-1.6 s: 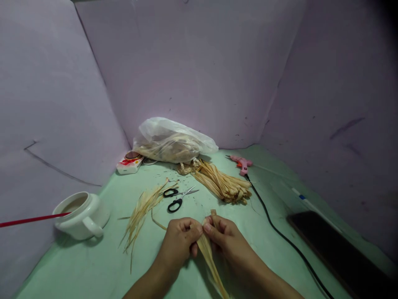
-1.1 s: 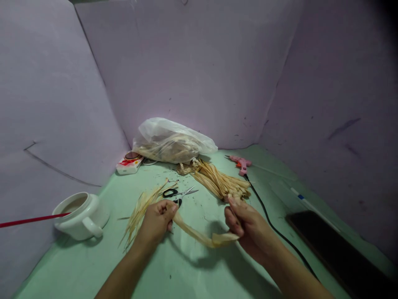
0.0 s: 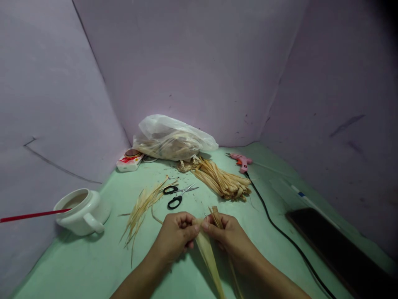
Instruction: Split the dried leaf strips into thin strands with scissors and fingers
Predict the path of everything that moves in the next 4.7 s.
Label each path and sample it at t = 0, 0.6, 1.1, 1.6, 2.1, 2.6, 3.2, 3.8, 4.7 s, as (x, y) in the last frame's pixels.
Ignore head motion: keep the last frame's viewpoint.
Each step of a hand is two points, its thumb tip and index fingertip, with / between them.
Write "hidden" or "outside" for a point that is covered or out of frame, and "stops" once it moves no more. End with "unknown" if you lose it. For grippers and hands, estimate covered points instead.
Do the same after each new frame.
narrow dried leaf strip: (208, 256) (208, 255) (238, 232) (298, 247) (203, 256) (207, 257) (228, 246) (246, 255) (217, 255)
left hand: (203, 226)/(197, 229) (203, 223)/(197, 232) (176, 200)/(173, 207) (175, 199)/(174, 204) (204, 229)/(204, 222) (203, 230)/(202, 240) (188, 208)/(184, 212) (175, 205)/(175, 207) (197, 216)/(192, 219)
right hand: (201, 223)/(207, 229) (205, 220)/(210, 236) (233, 195)/(233, 198) (267, 182)/(272, 188) (200, 224)/(202, 228) (200, 226)/(210, 234) (215, 205)/(218, 213) (219, 207)/(215, 212) (201, 222)/(202, 231)

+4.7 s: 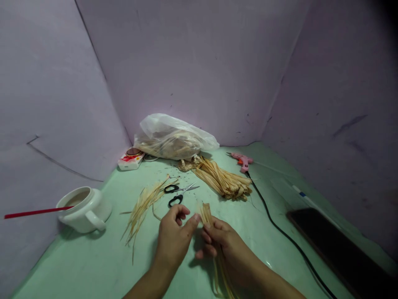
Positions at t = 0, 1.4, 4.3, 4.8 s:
narrow dried leaf strip: (218, 253) (203, 226) hidden hidden
left hand: (197, 215)/(192, 217) (202, 222)/(200, 215) (171, 224)/(177, 226) (176, 190)/(180, 189)
right hand: (202, 221)/(203, 230) (204, 220)/(199, 238) (231, 183)/(228, 181) (232, 186)/(227, 185)

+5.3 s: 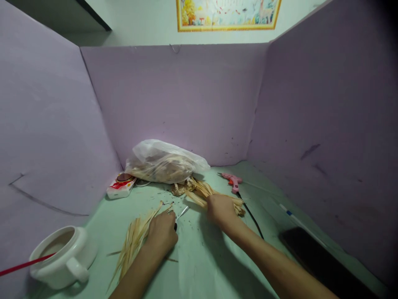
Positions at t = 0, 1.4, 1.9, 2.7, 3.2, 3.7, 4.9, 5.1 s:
black-handled scissors: (177, 218) (201, 232) (200, 231) (214, 205) (195, 224) (190, 227) (192, 230) (199, 244)
wide dried leaf strip: (200, 202) (224, 274) (231, 272) (228, 258) (218, 249) (211, 254) (242, 267) (241, 264)
left hand: (168, 228)/(172, 225) (213, 238)/(203, 231) (213, 234)/(201, 231) (220, 218)/(218, 210) (207, 231)/(195, 219) (200, 236)/(192, 221) (198, 240)/(197, 234) (197, 261)/(198, 266)

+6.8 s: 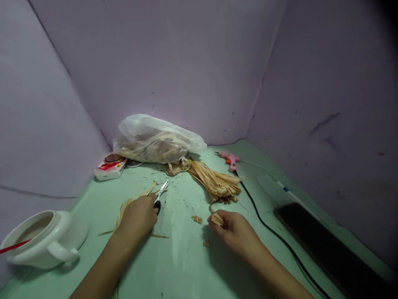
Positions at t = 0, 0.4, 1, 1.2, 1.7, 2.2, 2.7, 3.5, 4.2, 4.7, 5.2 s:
wide dried leaf strip: hidden hidden (220, 253) (210, 252) (203, 245) (211, 249) (213, 253) (223, 251) (209, 255) stops
bunch of thin split leaf strands: hidden hidden hidden hidden hidden hidden hidden (153, 198) (185, 213) (192, 215) (195, 217)
left hand: (155, 207)/(154, 206) (211, 236)/(212, 220) (156, 286)/(147, 285) (193, 214)/(188, 222) (192, 214)/(191, 223) (202, 221)/(197, 231) (200, 223)/(198, 236) (156, 189)/(156, 192) (201, 220)/(195, 226) (204, 220)/(200, 227) (203, 219)/(200, 226)

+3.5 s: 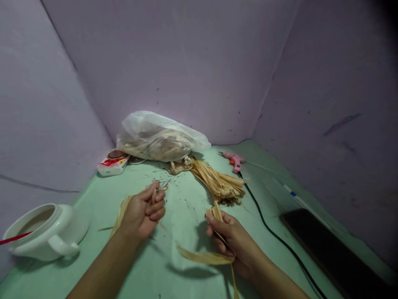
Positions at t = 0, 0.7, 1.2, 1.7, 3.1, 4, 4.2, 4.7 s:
wide dried leaf strip: (225, 256) (210, 258) (209, 260) (207, 258) (221, 261) (208, 252) (199, 246) (226, 260)
bunch of thin split leaf strands: (154, 196) (187, 213) (194, 216) (196, 218) (180, 253) (188, 253) (186, 242) (149, 215)
left hand: (158, 187)/(157, 190) (203, 221)/(196, 227) (206, 221)/(201, 228) (205, 220)/(202, 227) (207, 222)/(201, 229) (205, 220)/(199, 228) (195, 209)/(194, 216) (144, 175)/(142, 182)
right hand: (208, 212)/(211, 224) (201, 227)/(199, 228) (204, 223)/(200, 225) (205, 222)/(208, 230) (201, 225)/(202, 229) (206, 220)/(211, 229) (211, 211)/(210, 219) (210, 211)/(212, 225)

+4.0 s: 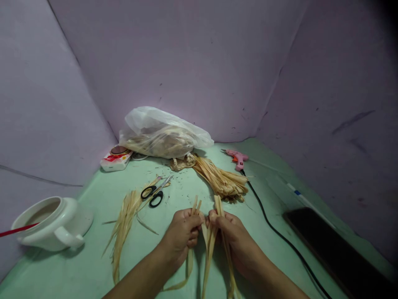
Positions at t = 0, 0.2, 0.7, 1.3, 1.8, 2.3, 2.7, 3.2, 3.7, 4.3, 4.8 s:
wide dried leaf strip: (211, 248) (201, 241) (229, 256) (222, 255) (216, 258) (221, 257) (224, 254) (228, 238) (236, 262) (206, 254) (206, 255)
bunch of thin split leaf strands: (190, 248) (188, 236) (152, 210) (184, 251) (184, 252) (188, 255) (189, 254) (157, 210) (109, 201) (182, 252) (183, 256)
left hand: (207, 216)/(201, 223) (197, 204)/(197, 212) (148, 170)/(146, 177) (211, 215)/(203, 222) (209, 220)/(200, 227) (209, 216)/(200, 226) (210, 215)/(203, 224) (160, 181)/(160, 183) (127, 167)/(128, 170) (208, 221)/(200, 225) (208, 228)/(207, 228)
right hand: (209, 216)/(213, 225) (214, 207)/(213, 215) (213, 207)/(215, 221) (205, 218)/(204, 222) (206, 218)/(205, 225) (207, 217)/(209, 225) (211, 213)/(214, 223) (222, 202)/(224, 214) (209, 211)/(211, 222) (202, 223)/(207, 220) (203, 227)/(209, 218)

